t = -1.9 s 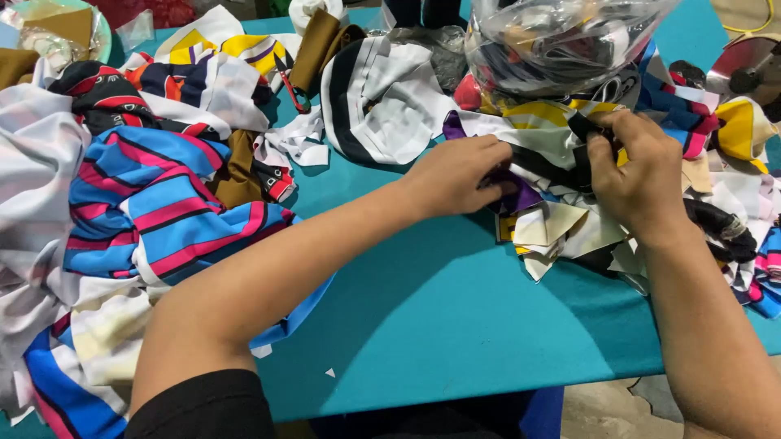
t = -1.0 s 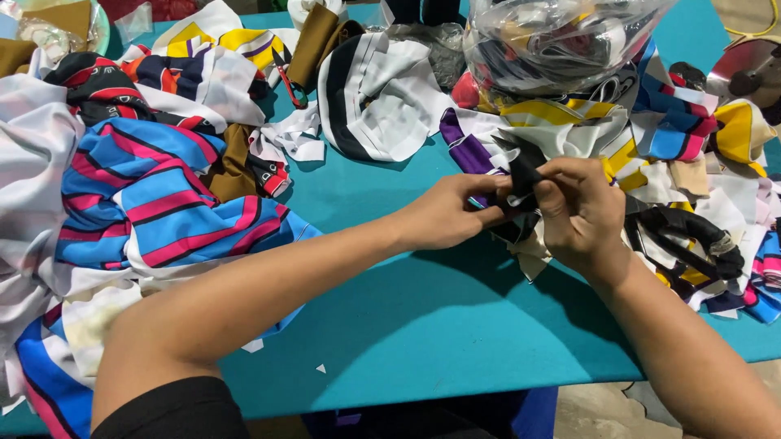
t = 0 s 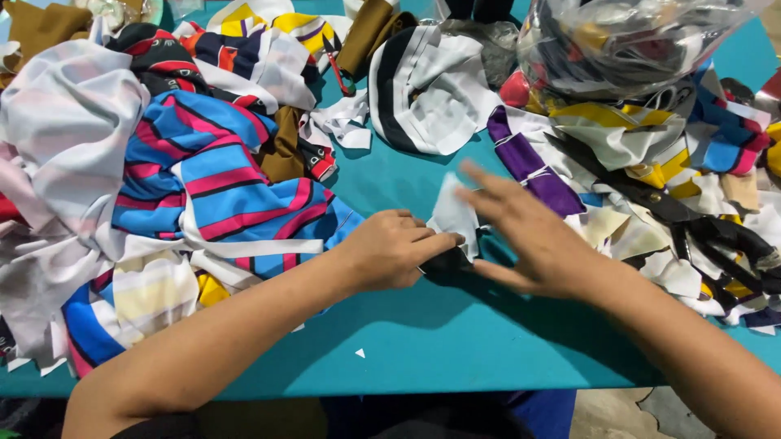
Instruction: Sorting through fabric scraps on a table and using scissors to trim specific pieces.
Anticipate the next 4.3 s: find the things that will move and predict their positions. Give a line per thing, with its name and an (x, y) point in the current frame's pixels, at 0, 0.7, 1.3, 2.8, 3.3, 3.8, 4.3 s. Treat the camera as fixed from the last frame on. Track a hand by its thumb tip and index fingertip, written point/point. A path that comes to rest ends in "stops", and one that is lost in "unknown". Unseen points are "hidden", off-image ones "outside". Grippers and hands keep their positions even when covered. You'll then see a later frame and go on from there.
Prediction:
black fabric strip with white edges: (449, 244) (461, 211) (475, 225) (475, 213) (498, 199) (517, 234) (501, 183)
left hand: (423, 245)/(454, 238) (397, 143)/(383, 150) (430, 240)/(448, 238) (394, 169)/(408, 163) (411, 224)/(428, 187) (517, 194)/(523, 189) (488, 131)/(493, 117)
right hand: (466, 265)/(456, 191) (545, 238)/(534, 241) (446, 296)/(428, 232) (497, 233)/(486, 188) (537, 235)/(505, 226) (521, 243)/(492, 212) (497, 220)/(480, 186)

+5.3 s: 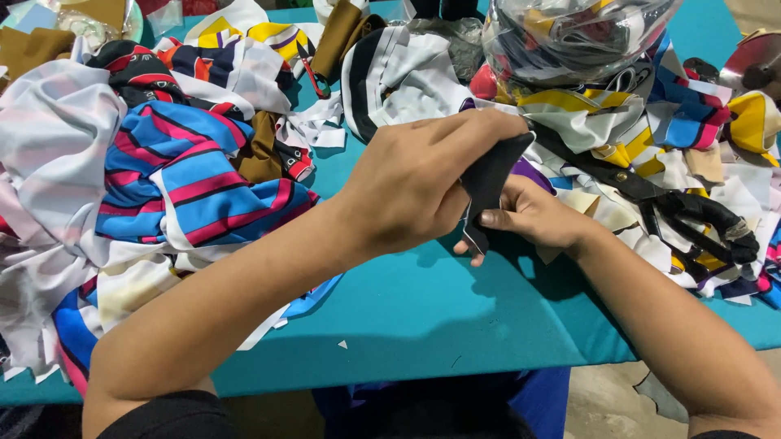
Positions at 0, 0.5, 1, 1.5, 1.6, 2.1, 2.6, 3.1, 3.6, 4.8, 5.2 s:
black fabric strip with white edges: (487, 180) (434, 150) (432, 208) (432, 213) (437, 212) (441, 221) (466, 235) (474, 235) (447, 220) (445, 210) (446, 208)
left hand: (454, 170)/(517, 127) (365, 118)/(411, 69) (352, 223)/(364, 165) (336, 207)/(345, 181) (382, 214)/(388, 195) (357, 212)/(358, 207) (445, 223)/(438, 215) (452, 221)/(433, 224) (415, 190)/(399, 194) (448, 197)/(450, 190) (446, 193)/(449, 186)
right hand: (483, 219)/(460, 215) (484, 194)/(486, 200) (477, 203)/(475, 206) (472, 200)/(469, 222) (472, 199)/(470, 222) (471, 212)/(465, 224) (473, 205)/(468, 222) (471, 202)/(463, 219) (469, 210)/(460, 224) (462, 215)/(462, 213) (464, 197)/(462, 197)

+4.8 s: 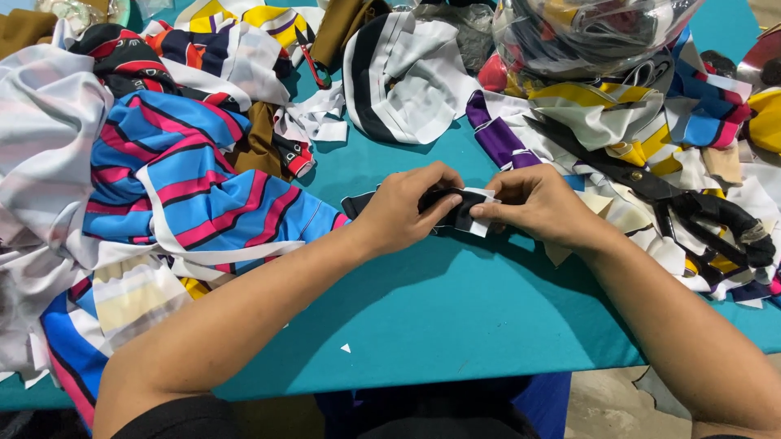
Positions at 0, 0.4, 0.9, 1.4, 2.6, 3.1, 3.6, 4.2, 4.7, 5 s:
black fabric strip with white edges: (454, 210) (455, 207) (480, 174) (497, 161) (476, 186) (499, 186) (464, 205) (444, 211) (445, 223) (445, 223)
left hand: (457, 196)/(460, 190) (456, 192)/(459, 185) (441, 180)/(443, 176) (440, 205)/(428, 212) (387, 235)/(389, 197) (397, 254)/(408, 245) (402, 261)/(407, 252) (399, 253)/(394, 251) (389, 250)/(410, 233) (385, 241)/(407, 234)
right hand: (471, 215)/(471, 212) (474, 197)/(471, 196) (527, 137)/(524, 145) (589, 103)/(583, 123) (573, 138)/(580, 131) (587, 127)/(593, 121) (519, 149)/(518, 147) (431, 255)/(426, 229) (528, 208)/(530, 159) (516, 167)/(498, 103)

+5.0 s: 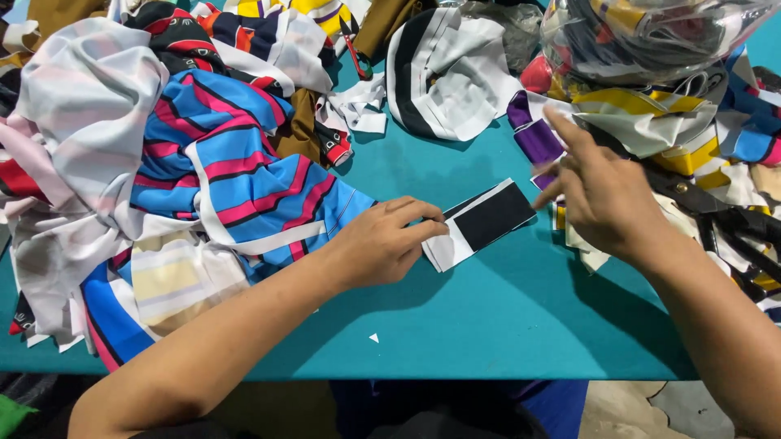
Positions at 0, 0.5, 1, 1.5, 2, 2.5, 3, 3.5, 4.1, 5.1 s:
black fabric strip with white edges: (483, 222) (483, 224) (488, 217) (489, 219) (494, 217) (482, 212) (488, 213) (497, 210) (498, 209) (492, 189)
left hand: (421, 236)/(444, 231) (423, 241)/(431, 248) (436, 228)/(436, 232) (488, 193)/(488, 191) (493, 189)/(500, 187) (471, 189)/(478, 165) (476, 174)/(484, 171) (480, 186)/(490, 191) (485, 181)/(500, 181) (400, 165)/(401, 165)
right hand: (561, 170)/(548, 105) (515, 193)/(502, 181) (529, 216)/(505, 177) (478, 228)/(487, 176) (529, 179)/(509, 173) (526, 187)/(506, 177) (530, 183)/(517, 164) (550, 195)/(524, 159) (532, 191)/(515, 167) (582, 187)/(580, 185)

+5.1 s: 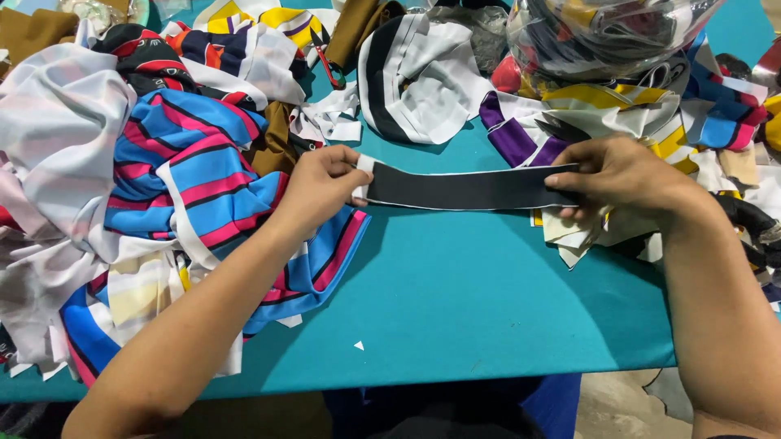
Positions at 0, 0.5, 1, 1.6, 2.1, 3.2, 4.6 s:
black fabric strip with white edges: (464, 190) (488, 189) (490, 191) (431, 211) (430, 210) (445, 213) (443, 214)
left hand: (372, 172)/(374, 172) (393, 205)/(395, 189) (396, 222)/(396, 199) (383, 200)/(395, 193) (398, 212)/(395, 191) (394, 226)/(401, 217) (398, 221)/(404, 220)
right hand: (551, 184)/(550, 181) (574, 158)/(581, 147) (580, 150)/(586, 143) (451, 185)/(444, 160) (440, 236)/(427, 209) (487, 196)/(478, 162) (496, 175)/(488, 206)

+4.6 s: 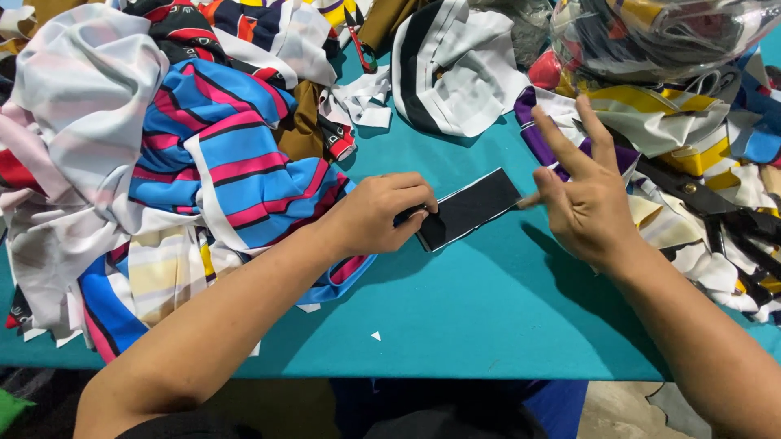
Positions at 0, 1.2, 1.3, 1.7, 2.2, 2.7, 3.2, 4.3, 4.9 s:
black fabric strip with white edges: (469, 210) (423, 212) (423, 212) (423, 212) (423, 212) (478, 210) hidden (470, 204) (470, 204)
left hand: (425, 213)/(432, 212) (536, 208)/(526, 160) (593, 237)/(572, 195) (560, 229)/(560, 197) (528, 177)/(504, 153) (505, 195)/(498, 179) (540, 261)/(534, 223) (606, 330)/(572, 230) (666, 250)/(583, 275)
right hand: (536, 173)/(520, 205) (489, 240)/(493, 233) (491, 245)/(494, 238) (491, 250)/(497, 231) (553, 213)/(551, 152) (576, 185)/(541, 177) (511, 230)/(517, 149) (689, 186)/(627, 108) (691, 142)/(602, 104)

